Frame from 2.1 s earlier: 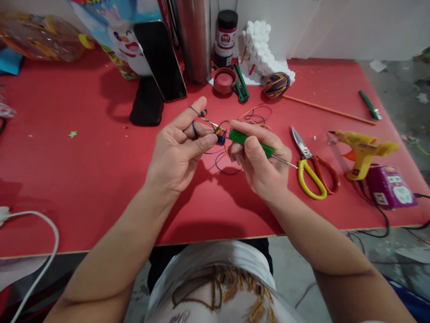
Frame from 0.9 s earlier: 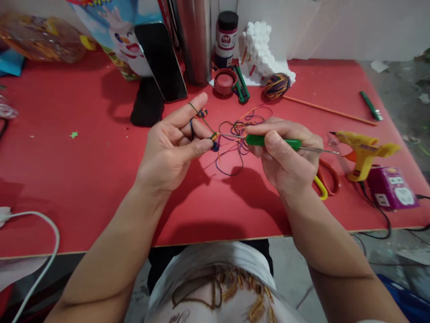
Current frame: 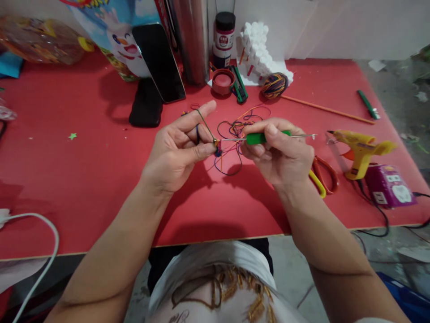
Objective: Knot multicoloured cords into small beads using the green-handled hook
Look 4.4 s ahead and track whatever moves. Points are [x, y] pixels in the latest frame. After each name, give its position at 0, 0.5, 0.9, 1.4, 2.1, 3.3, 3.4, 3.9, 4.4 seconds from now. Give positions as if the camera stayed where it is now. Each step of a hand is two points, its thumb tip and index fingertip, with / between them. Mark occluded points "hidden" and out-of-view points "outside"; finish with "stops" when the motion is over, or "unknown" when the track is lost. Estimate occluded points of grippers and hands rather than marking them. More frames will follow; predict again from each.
green-handled hook: [267, 137] [248, 136] [249, 138] [250, 137] [247, 138] stops
multicoloured cord with knotted bead: [218, 147] [225, 136] [222, 138] [226, 138] [224, 138] [225, 135] [226, 134] [226, 132] [224, 135]
left hand: [224, 147]/[217, 108] [227, 137]/[208, 97] [227, 138]/[209, 97] [230, 140]/[212, 99] [236, 147]/[213, 101] [231, 143]/[214, 104] [231, 143]/[215, 105] [227, 141]/[214, 109] [227, 140]/[212, 102]
right hand: [263, 120]/[245, 131] [253, 120]/[235, 123] [247, 125]/[232, 127] [252, 122]/[234, 123] [248, 123]/[232, 123] [245, 122]/[234, 122] [244, 121]/[235, 121] [244, 123]/[234, 121] [242, 126]/[232, 124]

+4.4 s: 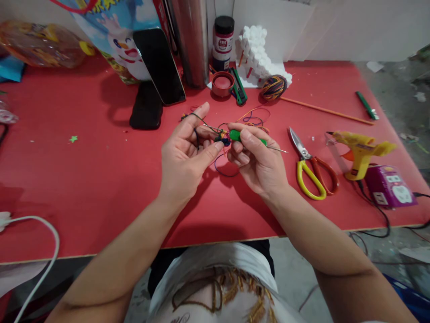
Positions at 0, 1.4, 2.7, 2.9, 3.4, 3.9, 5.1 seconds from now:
green-handled hook: [247, 138] [262, 146] [264, 152] [261, 156] [233, 162] [230, 163] [263, 147]
multicoloured cord with knotted bead: [224, 137] [227, 167] [223, 160] [221, 158] [216, 140] [212, 137] [228, 157]
left hand: [227, 142]/[212, 105] [229, 171]/[238, 127] [220, 165]/[228, 133] [222, 159]/[223, 130] [217, 142]/[214, 123] [216, 135]/[207, 103] [232, 153]/[226, 126]
right hand: [241, 129]/[232, 126] [258, 132]/[243, 148] [241, 149]/[241, 160] [240, 150]/[237, 163] [221, 160]/[211, 146] [220, 162]/[210, 144] [249, 139]/[240, 146]

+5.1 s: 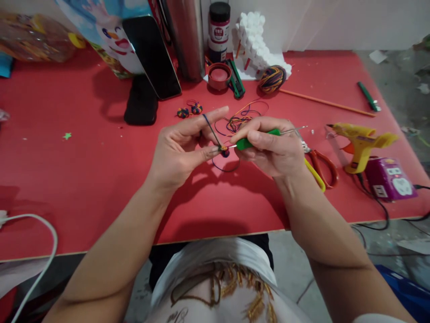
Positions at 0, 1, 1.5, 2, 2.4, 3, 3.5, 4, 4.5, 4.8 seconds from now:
green-handled hook: [259, 139] [249, 139] [249, 132] [251, 133] [251, 134] [248, 137] [244, 148] [251, 144] [260, 143] [258, 143]
multicoloured cord with knotted bead: [224, 151] [224, 143] [225, 135] [225, 136] [223, 135] [221, 132] [223, 136] [216, 132] [205, 128] [207, 130]
left hand: [228, 146]/[222, 118] [228, 143]/[208, 83] [224, 138]/[205, 92] [223, 149]/[214, 102] [231, 144]/[216, 97] [226, 133]/[200, 86] [224, 137]/[208, 103] [218, 133]/[201, 95] [210, 130]/[190, 84] [211, 131]/[189, 82]
right hand: [245, 131]/[237, 139] [239, 134]/[241, 137] [242, 117]/[242, 125] [241, 119]/[242, 126] [240, 122]/[240, 126] [237, 124]/[234, 123] [231, 139]/[222, 132] [243, 132]/[228, 124] [250, 129]/[233, 125] [249, 130]/[235, 125]

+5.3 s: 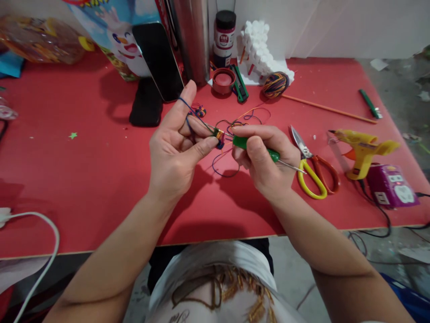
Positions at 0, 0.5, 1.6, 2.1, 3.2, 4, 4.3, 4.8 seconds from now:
green-handled hook: [256, 149] [249, 142] [259, 145] stops
multicoloured cord with knotted bead: [219, 138] [222, 136] [216, 135] [216, 138] [215, 141] stops
left hand: [227, 141]/[203, 87] [225, 133]/[196, 82] [217, 130]/[176, 72] [217, 129]/[193, 80] [220, 135]/[203, 87] [219, 139]/[213, 100] [218, 135]/[214, 106] [217, 134]/[211, 101]
right hand: [250, 135]/[234, 131] [255, 121]/[232, 127] [255, 130]/[239, 134] [252, 132]/[241, 136] stops

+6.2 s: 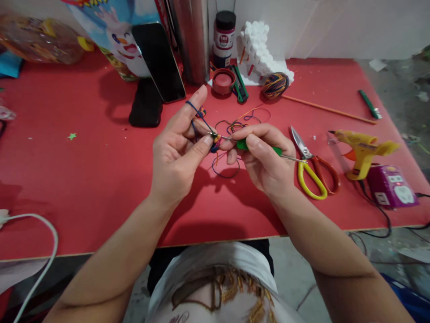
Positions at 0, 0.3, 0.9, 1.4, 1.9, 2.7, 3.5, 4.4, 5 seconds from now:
multicoloured cord with knotted bead: [215, 142] [215, 138] [214, 138] [212, 136] [210, 138] [210, 139] [209, 140] [221, 141] [242, 130]
left hand: [216, 135]/[206, 95] [216, 131]/[200, 88] [213, 131]/[192, 83] [211, 126]/[194, 85] [211, 128]/[197, 83] [211, 130]/[197, 85] [211, 129]/[198, 87] [220, 135]/[202, 89] [250, 126]/[216, 69]
right hand: [248, 134]/[237, 136] [247, 135]/[234, 134] [247, 141]/[232, 135] [250, 141]/[235, 137] [249, 143]/[234, 140] [249, 144]/[236, 141] [247, 145]/[236, 143] [245, 143]/[233, 135] [248, 143]/[243, 128]

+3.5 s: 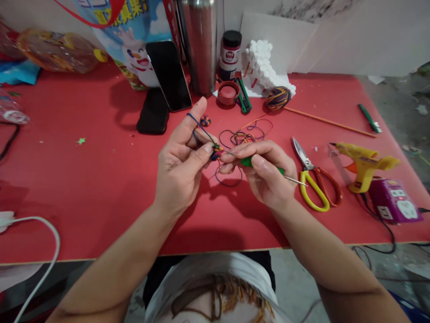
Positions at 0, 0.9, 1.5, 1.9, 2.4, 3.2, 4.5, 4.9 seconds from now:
green-handled hook: [261, 167] [259, 163] [270, 163] [268, 152] [255, 160] [253, 155] [269, 159] [278, 161]
multicoloured cord with knotted bead: [216, 152] [227, 153] [247, 144] [235, 137] [229, 144] [229, 146] [216, 144] [213, 152]
left hand: [218, 142]/[207, 103] [226, 147]/[211, 104] [256, 142]/[224, 88] [240, 131]/[222, 81] [238, 143]/[208, 89] [239, 146]/[206, 92] [221, 142]/[204, 88] [218, 152]/[213, 96]
right hand: [253, 159]/[241, 156] [249, 155]/[238, 148] [252, 157]/[249, 142] [252, 142]/[236, 140] [238, 160]/[232, 143] [248, 154]/[237, 144] [255, 160]/[247, 140] [267, 160]/[259, 144]

